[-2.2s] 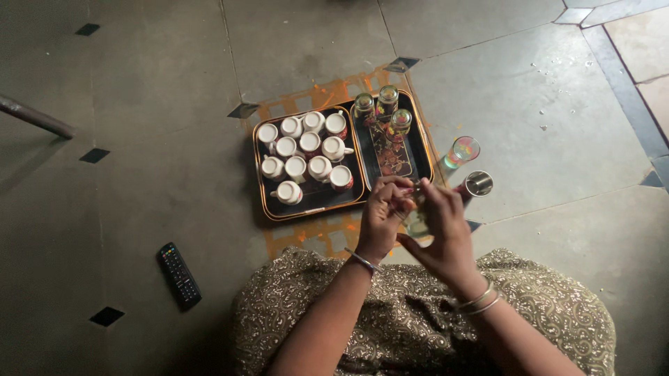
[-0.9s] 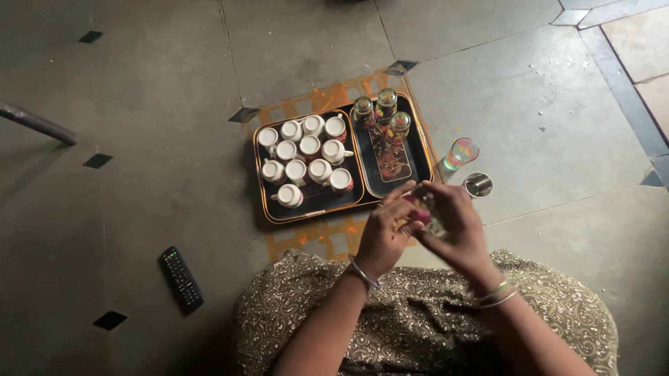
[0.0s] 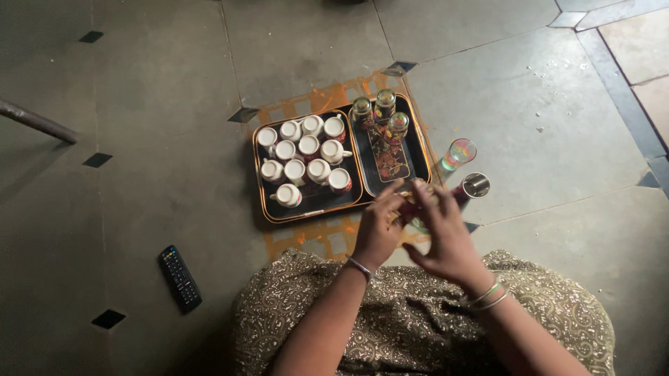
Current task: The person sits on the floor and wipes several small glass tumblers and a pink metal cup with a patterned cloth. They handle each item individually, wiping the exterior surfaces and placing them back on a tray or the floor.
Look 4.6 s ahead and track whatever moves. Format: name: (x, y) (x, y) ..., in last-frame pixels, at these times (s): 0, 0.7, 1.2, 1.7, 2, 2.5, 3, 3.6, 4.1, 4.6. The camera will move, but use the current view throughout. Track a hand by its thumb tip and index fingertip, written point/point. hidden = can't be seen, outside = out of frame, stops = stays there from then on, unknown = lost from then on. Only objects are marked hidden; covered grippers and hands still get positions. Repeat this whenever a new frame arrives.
glass tumbler with pink flower print: (410, 209) (398, 204) (424, 210) (417, 216) (413, 213) (419, 212) (422, 213) (415, 212) (401, 207) (415, 207)
dark patterned cloth: (423, 193) (407, 193) (444, 214) (420, 200) (422, 195) (435, 211) (438, 213) (421, 201) (413, 196) (428, 209)
left hand: (406, 215)/(411, 198) (397, 209)/(402, 195) (412, 220)/(412, 213) (418, 226)/(414, 211) (412, 220)/(411, 205) (418, 224)/(412, 208) (420, 224)/(416, 208) (415, 214)/(413, 206) (398, 207)/(400, 197) (413, 211)/(410, 204)
right hand: (405, 246)/(416, 184) (385, 252)/(398, 193) (416, 234)/(420, 191) (407, 233)/(417, 184) (404, 241)/(417, 187) (414, 233)/(412, 184) (413, 234)/(414, 184) (409, 225)/(418, 181) (398, 239)/(406, 186) (408, 226)/(419, 184)

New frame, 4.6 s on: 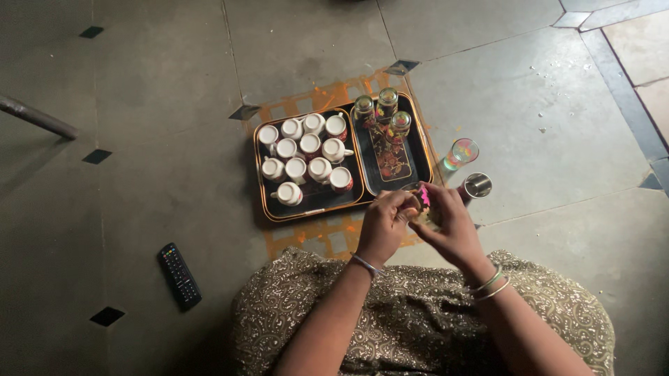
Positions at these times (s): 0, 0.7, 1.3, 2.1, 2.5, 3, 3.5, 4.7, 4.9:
glass tumbler with pink flower print: (419, 206) (405, 204) (424, 205) (419, 206) (426, 213) (421, 211) (413, 209) (408, 198) (409, 199)
dark patterned cloth: (432, 208) (418, 196) (438, 209) (434, 210) (441, 212) (435, 209) (422, 202) (419, 218) (452, 212)
left hand: (417, 210)/(414, 203) (400, 207)/(406, 197) (416, 211)/(413, 195) (419, 210)/(410, 197) (422, 219)/(418, 202) (417, 215)/(411, 202) (407, 211)/(405, 200) (410, 204)/(412, 199) (412, 213)/(416, 209)
right hand: (412, 225)/(424, 183) (398, 246)/(411, 186) (413, 221)/(428, 180) (410, 224)/(425, 183) (418, 234)/(420, 180) (412, 236)/(420, 175) (397, 242)/(416, 179) (431, 202)/(410, 207) (458, 190)/(449, 202)

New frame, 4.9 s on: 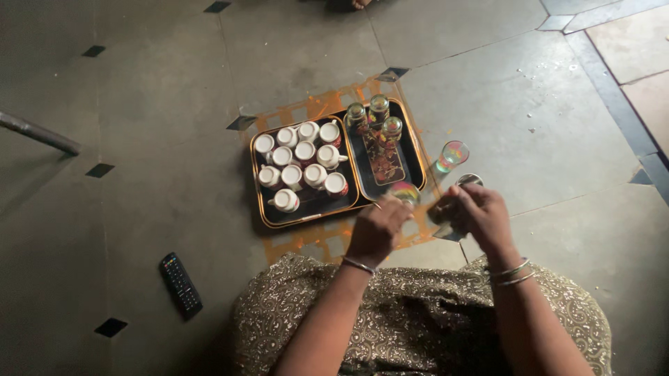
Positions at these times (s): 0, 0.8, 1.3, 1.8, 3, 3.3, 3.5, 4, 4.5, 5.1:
glass tumbler with pink flower print: (400, 201) (518, 158) (494, 160) (487, 165) stops
glass tumbler with pink flower print: (390, 131) (390, 131) (390, 131) (398, 138) (405, 214) (397, 230) (395, 225) (394, 223) (400, 210) (398, 213)
dark patterned cloth: (445, 212) (529, 183) (504, 185) (529, 187) (386, 222) (379, 210) (380, 214) (384, 226) (385, 205) (385, 197)
left hand: (406, 215)/(410, 210) (437, 237)/(446, 223) (439, 248)/(440, 232) (404, 168)/(395, 130) (388, 202)/(392, 200) (391, 202)/(390, 205) (388, 194)/(389, 196) (382, 191)/(395, 191) (384, 193)/(394, 184) (385, 202)/(393, 173)
right hand: (450, 191)/(442, 202) (530, 158)/(540, 155) (507, 160)/(517, 160) (553, 149)/(542, 155) (423, 209)/(435, 202) (416, 235)/(422, 230) (415, 226)/(422, 224) (413, 230)/(419, 226) (422, 218)/(428, 216) (424, 214)/(434, 209)

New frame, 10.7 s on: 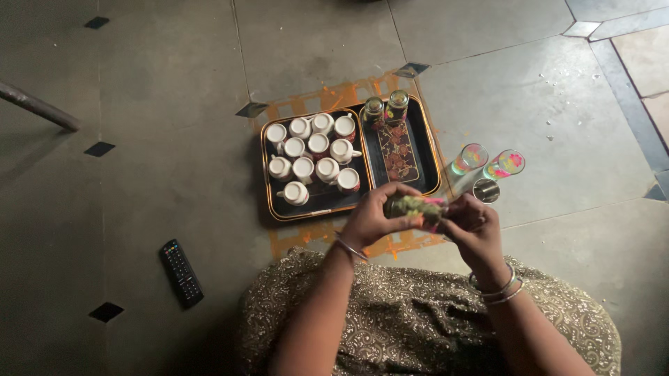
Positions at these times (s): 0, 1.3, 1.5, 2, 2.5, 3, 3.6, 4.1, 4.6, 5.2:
glass tumbler with pink flower print: (418, 209) (425, 203) (421, 205) (423, 216) (415, 217) (404, 209) (421, 214) (414, 214) (428, 221) (428, 217)
dark patterned cloth: (403, 208) (438, 208) (434, 201) (441, 214) (426, 191) (421, 191) (423, 201) (419, 196) (423, 196) (439, 209)
left hand: (423, 225)/(421, 194) (426, 206)/(411, 193) (423, 211)/(407, 204) (426, 225)/(422, 216) (415, 219)/(416, 209) (400, 213)/(406, 202) (418, 213)/(417, 203) (416, 216)/(418, 204) (423, 222)/(423, 216) (429, 223)/(427, 211)
right hand: (439, 221)/(447, 215) (417, 231)/(428, 189) (420, 229)/(438, 182) (413, 241)/(418, 195) (407, 230)/(419, 184) (397, 241)/(415, 188) (441, 206)/(429, 188) (416, 216)/(421, 188) (426, 205)/(424, 186) (421, 240)/(427, 192)

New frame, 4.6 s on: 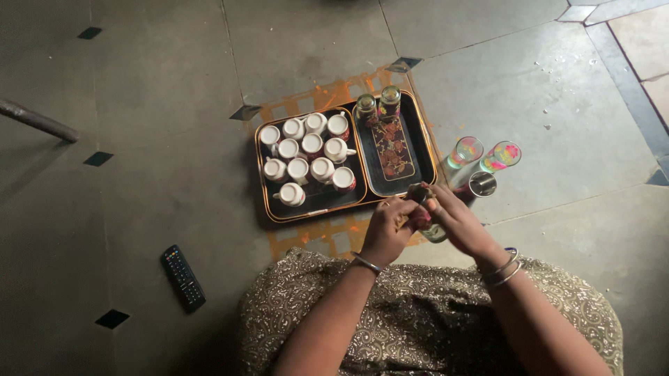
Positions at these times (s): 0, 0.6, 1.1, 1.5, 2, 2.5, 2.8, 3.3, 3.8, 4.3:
glass tumbler with pink flower print: (426, 220) (427, 216) (419, 217) (418, 217) (429, 218) (416, 217) (418, 219) (434, 221) (426, 217) (410, 215)
dark patterned cloth: (421, 194) (438, 207) (419, 195) (424, 195) (428, 202) (417, 195) (416, 196) (440, 208) (427, 199) (409, 195)
left hand: (422, 221)/(421, 215) (428, 222)/(425, 210) (421, 212)/(423, 198) (419, 215)/(423, 201) (430, 225)/(429, 216) (418, 215)/(418, 207) (418, 217)/(418, 210) (427, 226)/(428, 219) (424, 215)/(422, 210) (414, 208)/(412, 203)
right hand: (424, 204)/(422, 184) (421, 240)/(425, 191) (411, 234)/(420, 185) (410, 247)/(428, 186) (419, 243)/(415, 192) (407, 236)/(413, 186) (410, 236)/(419, 188) (423, 235)/(419, 192) (414, 238)/(414, 191) (407, 238)/(413, 187)

